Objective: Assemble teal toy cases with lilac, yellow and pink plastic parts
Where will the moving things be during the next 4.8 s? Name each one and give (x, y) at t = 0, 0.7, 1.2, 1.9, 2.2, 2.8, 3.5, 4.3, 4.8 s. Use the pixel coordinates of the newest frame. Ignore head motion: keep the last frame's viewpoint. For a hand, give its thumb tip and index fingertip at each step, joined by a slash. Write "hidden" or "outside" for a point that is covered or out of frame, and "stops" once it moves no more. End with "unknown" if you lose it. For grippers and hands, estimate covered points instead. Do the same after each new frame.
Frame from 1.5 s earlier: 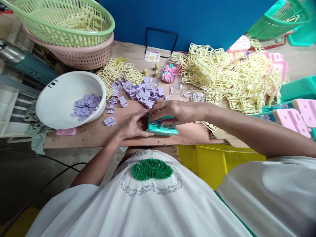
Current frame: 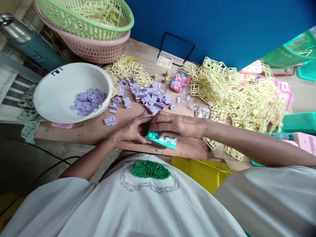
teal toy case: (161, 136) (164, 133) (162, 134) (163, 138) (164, 137) (163, 129) (162, 131) (161, 131) (158, 130)
lilac plastic door piece: hidden (158, 127) (158, 129) (164, 135) (169, 142) (164, 138) (162, 141) (154, 136) (151, 136)
left hand: (151, 144)/(160, 119) (150, 143)/(156, 116) (152, 142)/(156, 115) (155, 146)/(157, 122) (159, 143)/(153, 133) (154, 138)/(153, 137) (152, 137)/(151, 136) (148, 133)/(149, 132) (149, 133)/(149, 133)
right hand: (161, 137)/(149, 135) (164, 135)/(162, 114) (159, 135)/(154, 127) (163, 141)/(161, 130) (167, 150)/(170, 132) (162, 143)/(163, 135) (158, 145)/(162, 136) (155, 143)/(156, 134) (154, 143)/(154, 135)

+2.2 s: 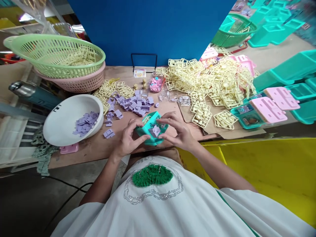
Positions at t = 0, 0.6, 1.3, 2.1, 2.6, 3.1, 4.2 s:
lilac plastic door piece: (156, 131) (153, 130) (153, 133) (145, 131) stops
left hand: (150, 135)/(144, 130) (146, 134)/(145, 133) (144, 132)/(143, 133) (139, 131)/(141, 130) (141, 132)/(141, 131) (142, 132)/(142, 131) (145, 133)/(146, 133)
right hand: (157, 138)/(154, 123) (153, 134)/(150, 127) (150, 138)/(151, 129) (148, 137)/(145, 129) (147, 137)/(143, 130) (146, 135)/(143, 128) (146, 135)/(144, 127)

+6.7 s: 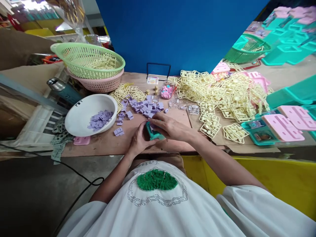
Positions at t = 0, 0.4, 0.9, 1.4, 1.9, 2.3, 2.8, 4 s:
lilac plastic door piece: hidden (157, 121) (160, 114) (160, 115) (156, 126) stops
left hand: (157, 139)/(148, 120) (157, 142)/(150, 121) (156, 129)/(154, 125) (155, 130)/(154, 121) (158, 141)/(152, 120) (153, 133)/(152, 121) (152, 131)/(155, 121) (149, 129)/(156, 123)
right hand: (153, 127)/(147, 123) (155, 126)/(153, 120) (162, 118)/(161, 110) (161, 119)/(160, 110) (155, 130)/(150, 123) (153, 130)/(149, 125) (154, 130)/(150, 122) (158, 134)/(148, 131)

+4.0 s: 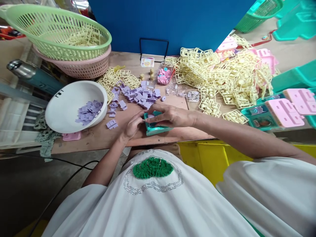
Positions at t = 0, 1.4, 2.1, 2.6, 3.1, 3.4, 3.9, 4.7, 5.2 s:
teal toy case: (157, 123) (158, 124) (159, 124) (159, 125) (159, 129) (160, 130) (160, 130) (156, 126) (159, 126)
lilac plastic door piece: (151, 118) (153, 120) (153, 122) (152, 125) (154, 133) (155, 133) (154, 134) (156, 132) (156, 132)
left hand: (145, 120)/(152, 113) (147, 119)/(146, 113) (149, 119)/(149, 114) (150, 124)/(150, 117) (153, 135)/(150, 125) (153, 134)/(151, 125) (152, 132)/(150, 125) (148, 127)/(148, 125) (150, 129)/(149, 125)
right hand: (155, 126)/(144, 123) (156, 118)/(154, 107) (155, 118)/(154, 115) (156, 130)/(161, 106) (158, 137)/(167, 109) (155, 137)/(166, 114) (156, 136)/(165, 115) (157, 133)/(154, 131) (156, 131)/(164, 108)

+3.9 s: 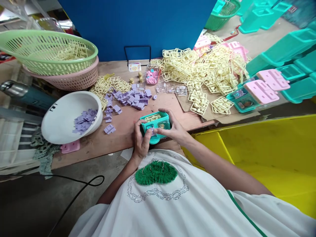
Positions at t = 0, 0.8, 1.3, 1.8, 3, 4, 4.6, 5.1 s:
teal toy case: (156, 126) (151, 123) (153, 123) (154, 123) (151, 122) (149, 120) (149, 124) (149, 124)
lilac plastic door piece: (151, 131) (152, 128) (153, 129) (150, 124) (148, 119) (143, 117) stops
right hand: (153, 131)/(158, 111) (154, 128)/(150, 127) (152, 126)/(156, 105) (153, 125)/(153, 108) (153, 119)/(151, 119) (147, 120)/(141, 113) (169, 84)/(163, 82) (152, 76)/(151, 73)

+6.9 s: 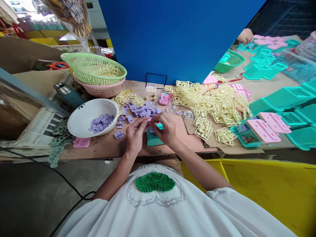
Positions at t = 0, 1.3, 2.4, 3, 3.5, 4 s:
lilac plastic door piece: hidden (155, 134) (158, 138) stops
tiny pink plastic part: (150, 121) (160, 133) (164, 138) (163, 139) (161, 139) hidden
left hand: (147, 120)/(148, 118) (163, 145)/(157, 125) (165, 146)/(159, 124) (167, 148)/(159, 124) (166, 146)/(158, 125) (166, 146)/(159, 126)
right hand: (150, 122)/(144, 121) (162, 133)/(164, 137) (166, 137)/(167, 141) (165, 139)/(164, 142) (163, 140)/(161, 146) (163, 141)/(160, 147)

